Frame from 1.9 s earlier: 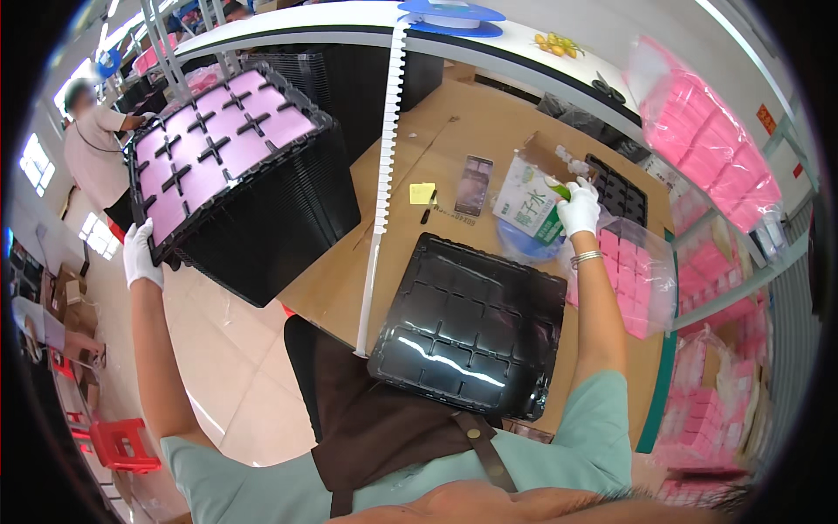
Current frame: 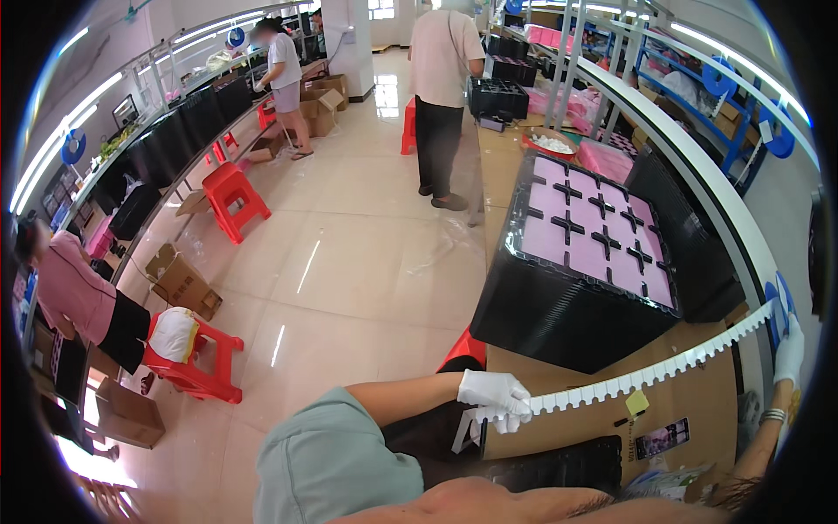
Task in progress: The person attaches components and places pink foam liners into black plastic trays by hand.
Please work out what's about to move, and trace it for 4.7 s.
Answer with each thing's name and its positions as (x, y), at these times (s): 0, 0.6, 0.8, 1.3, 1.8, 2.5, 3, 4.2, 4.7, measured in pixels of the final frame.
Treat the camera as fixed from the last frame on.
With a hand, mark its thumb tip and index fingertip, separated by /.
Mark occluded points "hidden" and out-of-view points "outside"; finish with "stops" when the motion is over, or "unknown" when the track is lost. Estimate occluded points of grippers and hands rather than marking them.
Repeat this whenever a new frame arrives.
long strip of white adhesive tabs: (648, 376) (617, 376) (627, 385) (616, 373) (656, 370) (668, 388) (653, 384) (624, 393) (628, 399)
blue plastic reel: (780, 312) (785, 330) (785, 324) (785, 324) (790, 332) (785, 368) hidden hidden hidden
small white adhesive tab: hidden hidden hidden hidden hidden (542, 463) (590, 462) (598, 458) (598, 458)
left hand: (527, 411)/(521, 419) (458, 392)/(456, 401) (471, 404)/(465, 410) (447, 394)/(443, 403) (521, 405)/(516, 408) (566, 420)/(574, 421) (546, 425)/(547, 426) (522, 406)/(524, 407) (522, 441)/(522, 441)
right hand: (785, 334)/(789, 313) (797, 336)/(796, 325) (795, 332)/(797, 320) (801, 356)/(802, 340) unknown

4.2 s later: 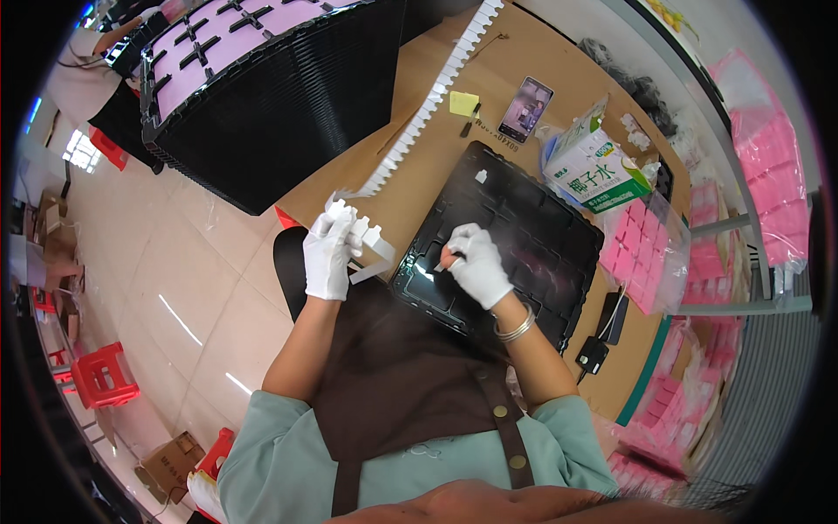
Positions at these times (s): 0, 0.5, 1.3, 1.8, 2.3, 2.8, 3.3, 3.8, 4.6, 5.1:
long strip of white adhesive tabs: (429, 105) (437, 104) (438, 107) (442, 117) (439, 125) (421, 123) (437, 132) (431, 118) (433, 113) (436, 89)
small white adhesive tab: hidden (405, 263) (581, 250) (585, 247) (585, 247) (585, 247) (585, 247) (583, 250) (590, 249) hidden
small white adhesive tab: hidden hidden hidden hidden (446, 267) (548, 340) (544, 340) hidden hidden hidden
left hand: (349, 213)/(354, 211) (386, 238)/(389, 237) (415, 223)/(420, 224) (436, 241)/(442, 245) (431, 246)/(435, 245) (407, 239)/(408, 236) (409, 241)/(409, 246) (410, 243)/(410, 241) (411, 247)/(410, 240) (414, 253)/(417, 248)
right hand: (450, 262)/(450, 255) (419, 261)/(417, 244) (586, 249)/(586, 248) (472, 266)/(475, 249) (451, 269)/(452, 267) (556, 339)/(561, 335) (550, 342)/(552, 342) (585, 250)/(583, 246) (592, 247)/(591, 246) (474, 175)/(483, 173)

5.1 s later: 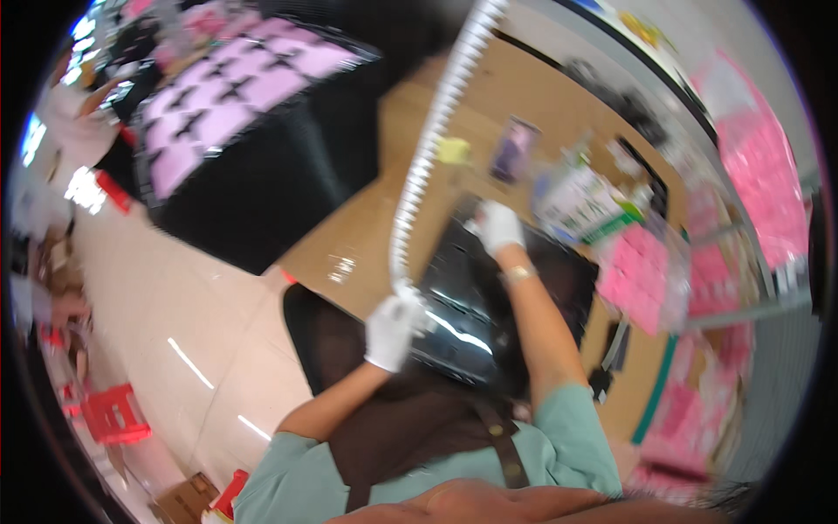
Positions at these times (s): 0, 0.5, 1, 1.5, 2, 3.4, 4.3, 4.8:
pink foam liner: hidden hidden hidden hidden hidden (640, 274) (532, 321) (558, 323)
long strip of white adhesive tabs: (429, 141) (449, 113) (431, 139) (417, 172) (415, 189) (452, 160) stops
left hand: (416, 307)/(419, 301) (428, 295)/(431, 301) (390, 288)/(398, 286) (373, 292)/(380, 294) (366, 341)/(342, 319) (355, 290)/(346, 273) (469, 273)/(486, 294) (496, 272)/(495, 272)
right hand: (473, 223)/(481, 220) (493, 221)/(491, 223) (494, 245)/(494, 247) (447, 325)/(441, 321) (444, 320)/(444, 318) (624, 277)/(622, 273) (618, 320)/(619, 314) (640, 332)/(635, 332)

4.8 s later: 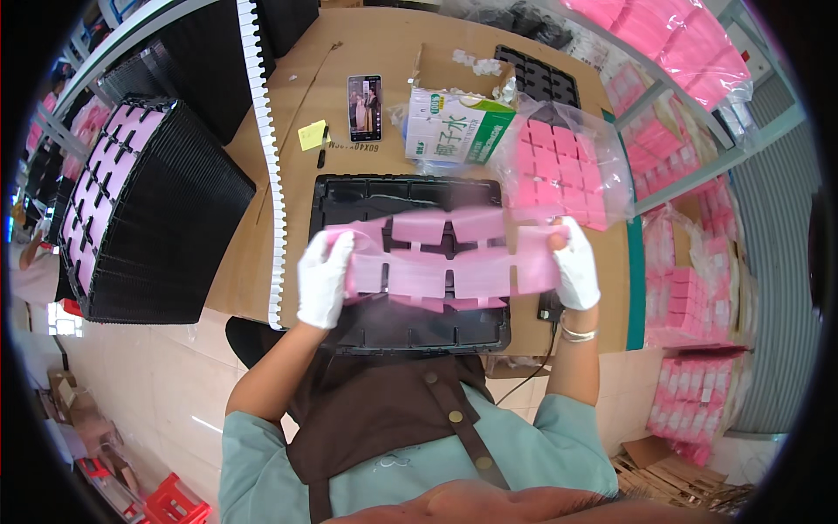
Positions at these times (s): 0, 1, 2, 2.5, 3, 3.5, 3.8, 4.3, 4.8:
pink foam liner: (448, 259) (412, 264) (408, 263) stops
left hand: (348, 238)/(352, 238) (336, 261)/(317, 237) (363, 240)/(350, 206) (353, 233)/(345, 208) (360, 342)/(352, 293) (347, 360)/(339, 323) (354, 361)/(344, 332) (323, 308)/(302, 289) (321, 306)/(310, 299)
right hand: (551, 234)/(550, 236) (488, 257)/(499, 245) (448, 242)/(475, 206) (454, 249)/(480, 212) (454, 354)/(469, 314) (471, 359)/(486, 315) (462, 368)/(482, 322) (477, 350)/(484, 330) (520, 290)/(520, 291)

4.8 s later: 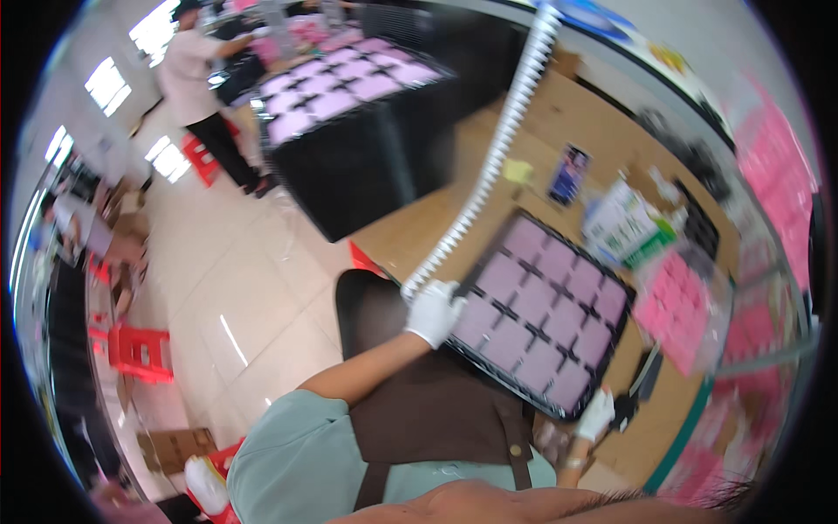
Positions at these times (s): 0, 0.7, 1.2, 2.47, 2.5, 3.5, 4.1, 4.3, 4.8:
black plastic tray: (540, 312) (402, 84) (357, 79) (348, 82) stops
pink foam liner: (540, 312) (403, 84) (357, 79) (348, 82) stops
long strip of white adhesive tabs: (498, 155) (498, 155) (498, 155) (462, 179) (460, 180) (470, 158) (467, 151) (468, 154) (476, 170)
small white adhesive tab: hidden hidden hidden hidden hidden (454, 280) (523, 244) stops
left hand: (462, 301)/(456, 291) (299, 138)/(279, 124) (277, 127)/(278, 131) (458, 222)/(457, 223) (455, 212)/(457, 215) (441, 252)/(448, 252) (421, 248)/(427, 252) (430, 248)/(438, 250) (449, 257)/(459, 260)
right hand: (603, 387)/(600, 389) (592, 325)/(596, 313) (564, 329)/(563, 323) (496, 301)/(495, 289) (487, 295)/(486, 281) (458, 282)/(459, 278) (527, 242)/(531, 237) (508, 241)/(519, 231) (466, 288)/(469, 285)

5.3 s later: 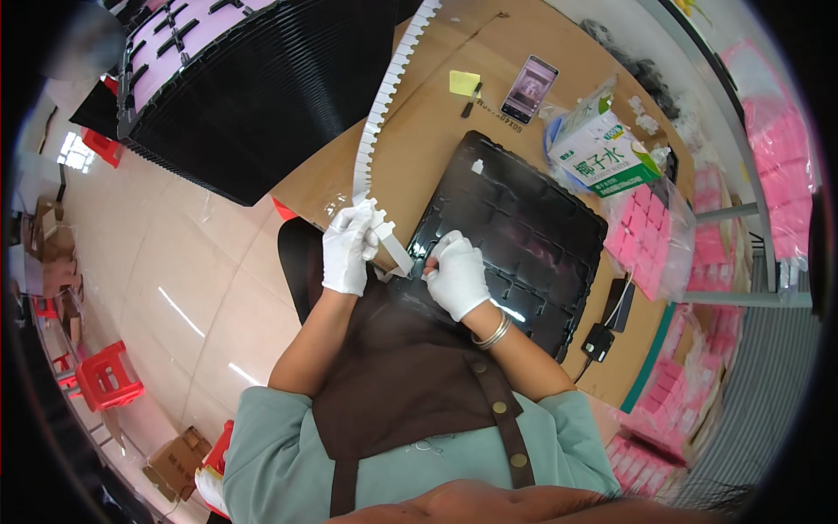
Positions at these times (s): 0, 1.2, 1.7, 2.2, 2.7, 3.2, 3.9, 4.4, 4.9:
long strip of white adhesive tabs: (382, 105) (419, 81) (448, 100) (450, 115) (422, 108) (422, 105) (423, 91) (420, 97) (382, 92)
small white adhesive tab: hidden (585, 239) (587, 238) (587, 238) (587, 238) (587, 238) (584, 238) (526, 194) hidden
small white adhesive tab: hidden hidden (446, 246) (491, 271) (549, 331) (557, 342) hidden hidden hidden
left hand: (365, 208)/(373, 208) (401, 205)/(406, 198) (432, 223)/(436, 224) (435, 223)/(443, 225) (424, 231)/(423, 239) (424, 231)/(423, 239) (422, 236)/(422, 241) (415, 235)/(420, 238) (364, 236)/(371, 235)
right hand: (433, 273)/(437, 265) (591, 235)/(590, 236) (477, 249)/(482, 234) (492, 272)/(498, 269) (556, 330)/(559, 326) (564, 338)/(568, 335) (582, 236)/(582, 236) (534, 190)/(532, 190) (484, 163)/(482, 164)

